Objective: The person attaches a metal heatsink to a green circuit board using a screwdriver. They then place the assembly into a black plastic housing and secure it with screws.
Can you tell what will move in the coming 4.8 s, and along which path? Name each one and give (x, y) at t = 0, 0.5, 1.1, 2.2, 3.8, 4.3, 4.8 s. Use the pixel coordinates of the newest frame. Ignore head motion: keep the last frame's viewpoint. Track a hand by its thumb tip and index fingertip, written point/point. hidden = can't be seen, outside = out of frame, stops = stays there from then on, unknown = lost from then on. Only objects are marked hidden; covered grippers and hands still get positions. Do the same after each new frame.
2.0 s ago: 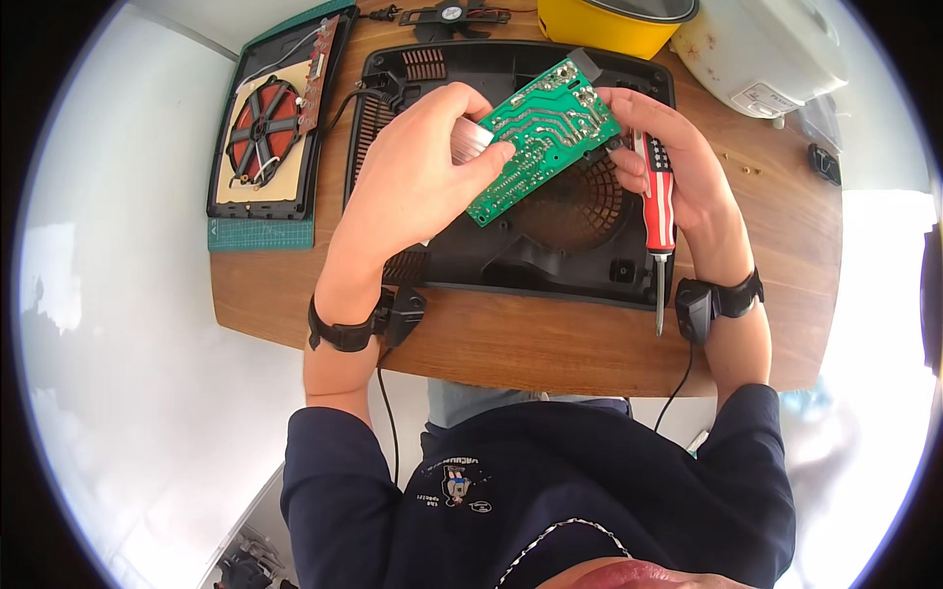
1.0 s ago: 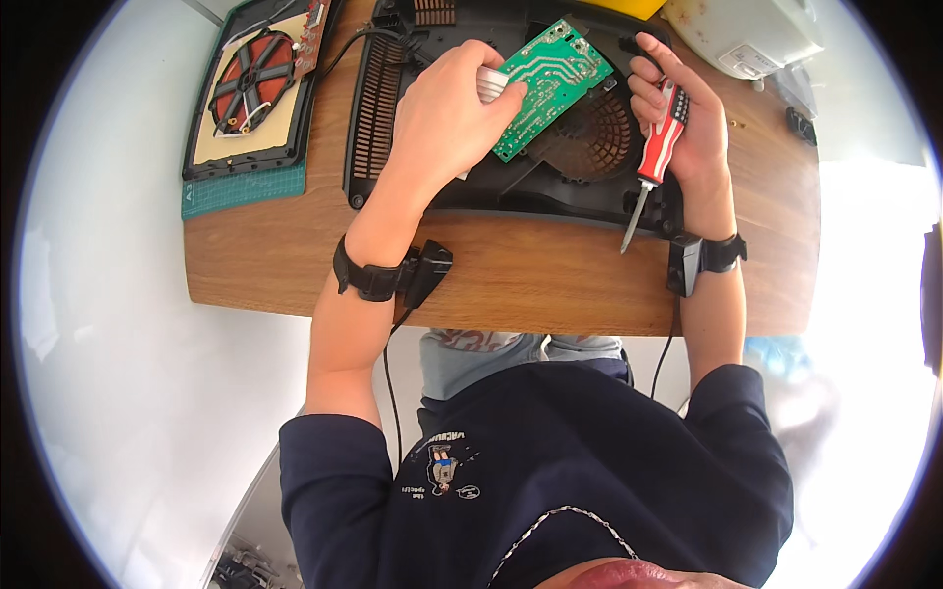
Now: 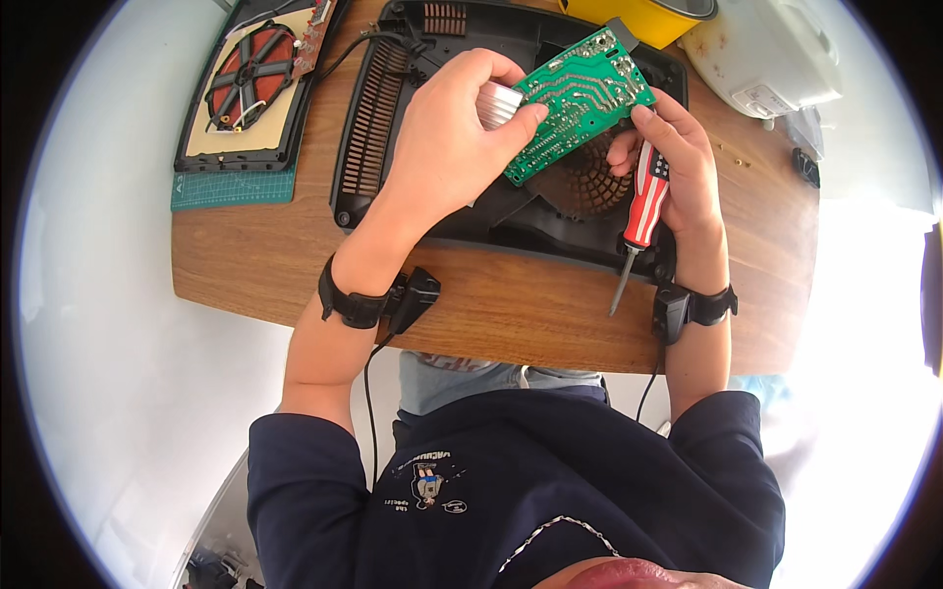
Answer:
green and tan circuit board: (576, 103) (576, 86) (573, 69) (554, 55) (498, 21) (450, 3) (447, 5)
finned aluminum heatsink: (497, 110) (447, 111) (475, 167) (450, 141) (460, 139) (462, 117) (482, 174)
red and white flag-pattern screwdriver: (641, 221) (655, 210) (652, 206) (553, 127) stops
left hand: (539, 114)/(516, 86) (488, 57)/(457, 40) (531, 88)/(526, 100) (468, 45)/(472, 71) (454, 32)/(494, 47) (411, 25)/(450, 31) (420, 26)/(454, 19)
right hand: (639, 109)/(615, 101) (657, 101)/(637, 92) (665, 94)/(635, 84) (681, 99)/(689, 54) (582, 103)/(538, 66) (460, 184)/(482, 146) (519, 209)/(493, 173)

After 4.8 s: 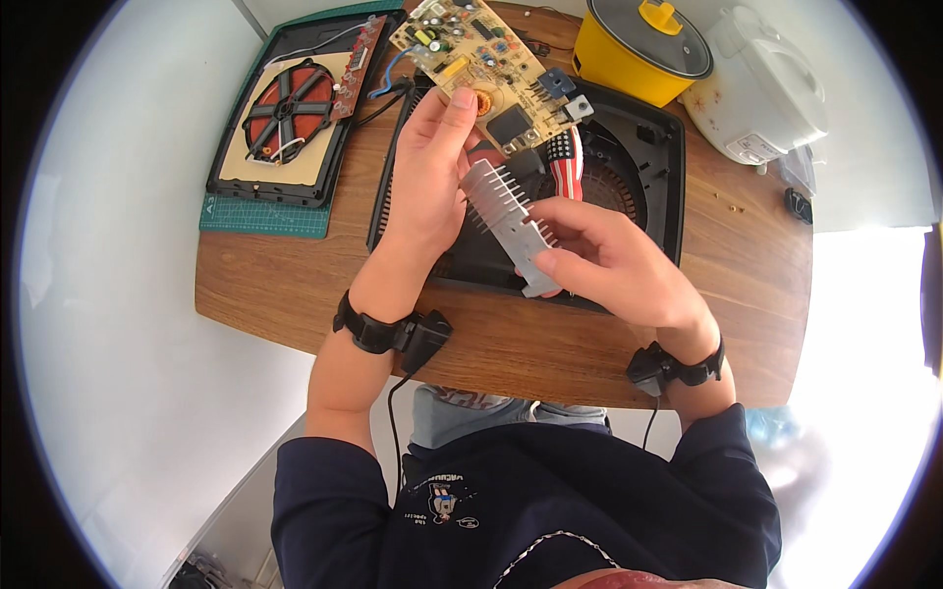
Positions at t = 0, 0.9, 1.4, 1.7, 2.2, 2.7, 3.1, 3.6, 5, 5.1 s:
green and tan circuit board: (486, 71) (501, 95) (535, 117) (543, 120) (526, 107) (528, 108) (521, 105) (517, 102) (510, 104) (510, 104)
finned aluminum heatsink: (511, 225) (648, 133) (613, 180) (597, 193) (572, 174) (580, 170) (588, 168) (576, 170) (563, 172) (562, 173)
left hand: (464, 89)/(491, 83) (503, 110)/(506, 95) (536, 133)/(537, 108) (564, 173)/(544, 113) (559, 169)/(526, 104) (530, 136)/(528, 107) (523, 129)/(522, 100) (543, 148)/(514, 95) (553, 163)/(509, 99) (552, 162)/(510, 97)
right hand: (542, 256)/(519, 225) (638, 158)/(622, 123) (642, 168)/(613, 162) (629, 179)/(592, 176) (591, 165)/(599, 114) (592, 166)/(598, 120) (602, 161)/(601, 115) (586, 170)/(592, 120) (584, 171)/(582, 129) (584, 171)/(580, 130)

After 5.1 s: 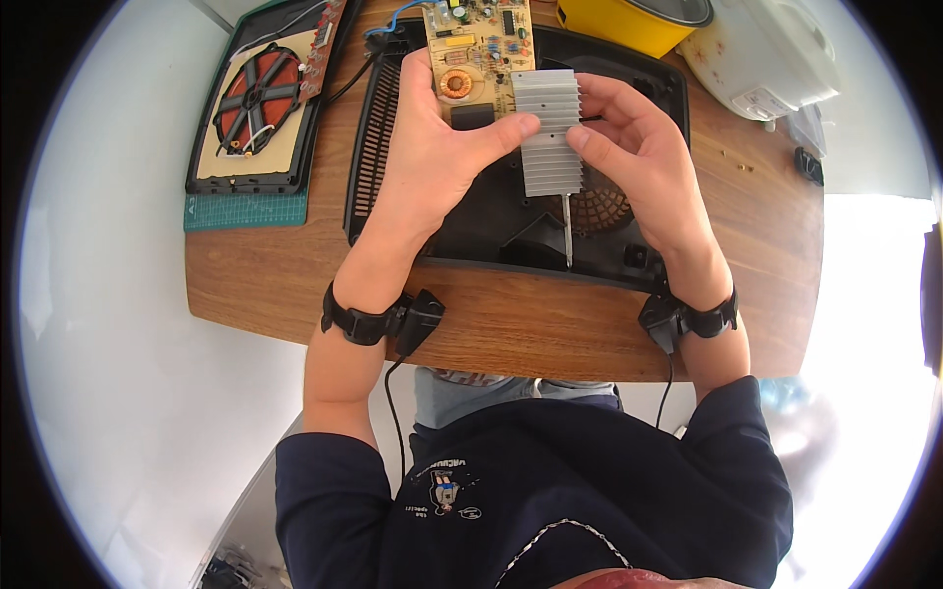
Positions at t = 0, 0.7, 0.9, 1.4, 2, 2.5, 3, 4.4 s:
right hand: (573, 129)/(565, 85) (569, 132)/(561, 86) (570, 135)/(561, 86) (568, 136)/(559, 86) (571, 128)/(561, 87) (572, 129)/(561, 88) (573, 130)/(561, 89) (569, 135)/(553, 103)

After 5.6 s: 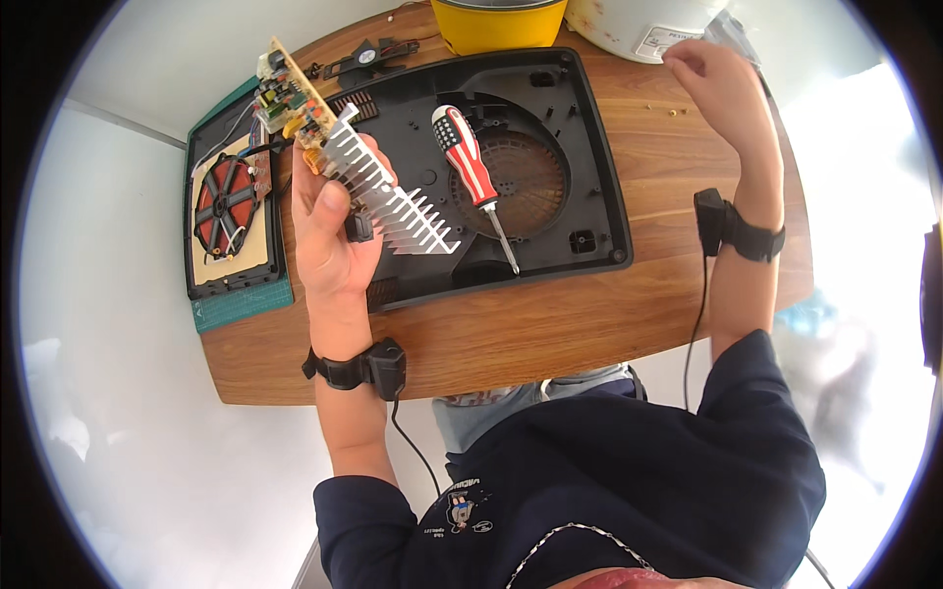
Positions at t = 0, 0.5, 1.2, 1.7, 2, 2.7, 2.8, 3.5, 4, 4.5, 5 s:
green and tan circuit board: (309, 112) (270, 150) (252, 178) (250, 181) (253, 181) (287, 175) (289, 173) (290, 178) (285, 172) (296, 167) (308, 164)
finned aluminum heatsink: (389, 194) (326, 228) (296, 256) (292, 279) (297, 286) (343, 278) (344, 277) (348, 283) (341, 279) (357, 270) (359, 266)
small screw: hidden hidden hidden hidden (445, 146) (309, 223) (311, 225) (312, 229) (313, 216) (325, 210) (326, 212)
left hand: (323, 197)/(325, 121) (280, 238)/(292, 128) (256, 270)/(267, 137) (256, 223)/(272, 137) (245, 226)/(274, 132) (275, 268)/(305, 135) (277, 273)/(305, 135) (286, 271)/(313, 134) (270, 260)/(307, 135) (287, 257)/(314, 131) (289, 246)/(327, 123)
right hand: (663, 66)/(659, 56) (699, 101)/(695, 94) (688, 110)/(684, 105) (686, 81)/(684, 69) (476, 146)/(453, 120) (339, 208)/(306, 205) (343, 212)/(308, 208) (349, 216)/(311, 209) (358, 198)/(331, 194) (369, 188)/(348, 181) (368, 189)/(341, 181)

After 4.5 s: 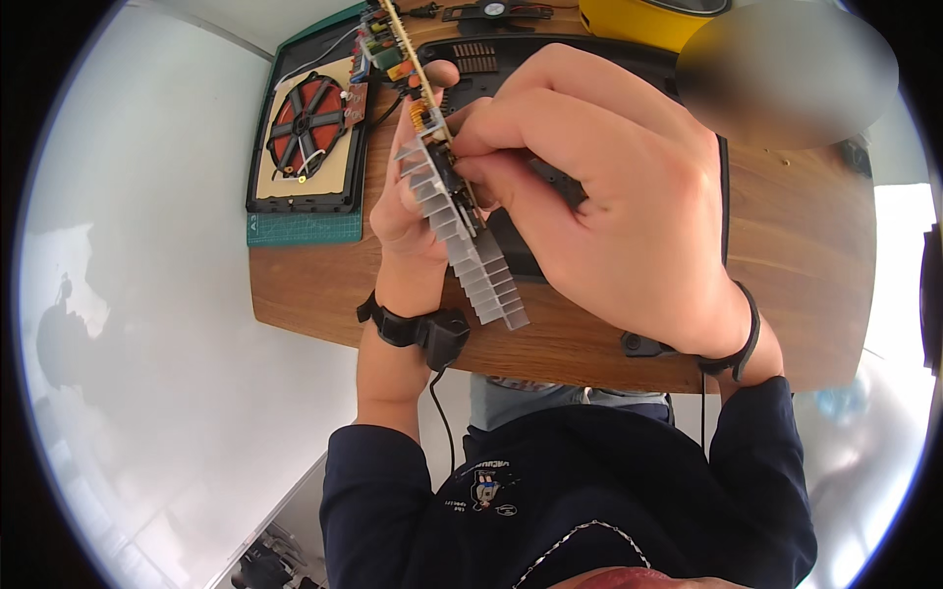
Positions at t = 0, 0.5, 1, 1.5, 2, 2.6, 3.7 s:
green and tan circuit board: (421, 100) (435, 101) (422, 107) (431, 108) (448, 72) (470, 69) (475, 68)
finned aluminum heatsink: (463, 233) (465, 228) (456, 239) (458, 242) (521, 171) (556, 144) (561, 127)
left hand: (389, 198)/(446, 66) (394, 186)/(463, 63) (383, 205)/(453, 67) (383, 204)/(458, 63) (456, 156)/(462, 53) (516, 137)/(476, 49) (537, 116)/(479, 58)
right hand: (509, 150)/(493, 137) (508, 151)/(488, 135) (483, 161)/(465, 148) (481, 156)/(459, 145) (526, 121)/(518, 103) (559, 95)/(552, 63) (551, 90)/(535, 36)

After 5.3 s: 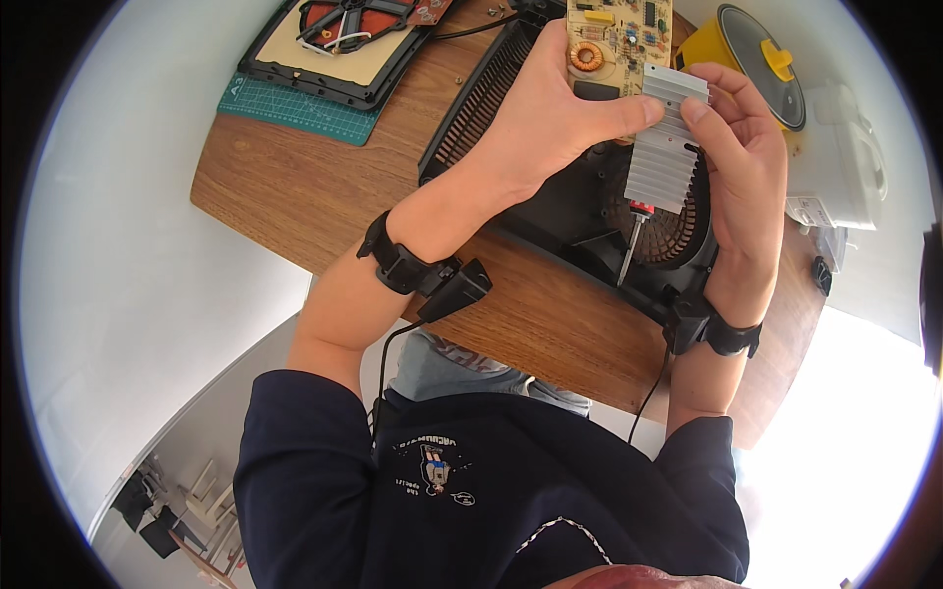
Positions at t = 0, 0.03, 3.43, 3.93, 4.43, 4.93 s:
green and tan circuit board: (619, 50) (618, 50) (570, 38) (587, 22) outside (577, 10)
finned aluminum heatsink: (666, 137) (666, 137) (619, 113) (639, 110) (582, 141) (568, 152)
red and white flag-pattern screwdriver: (641, 209) (641, 209) (641, 209) (641, 209) (649, 192) (755, 149)
left hand: (645, 108)/(622, 43) (646, 107)/(622, 43) (581, 73)/(576, 20) (596, 65)/(591, 20) (531, 71)/(595, 8) (510, 72)/(595, 3)
right hand: (686, 100)/(686, 67) (684, 100)/(684, 67) (825, 547)/(824, 568) unknown

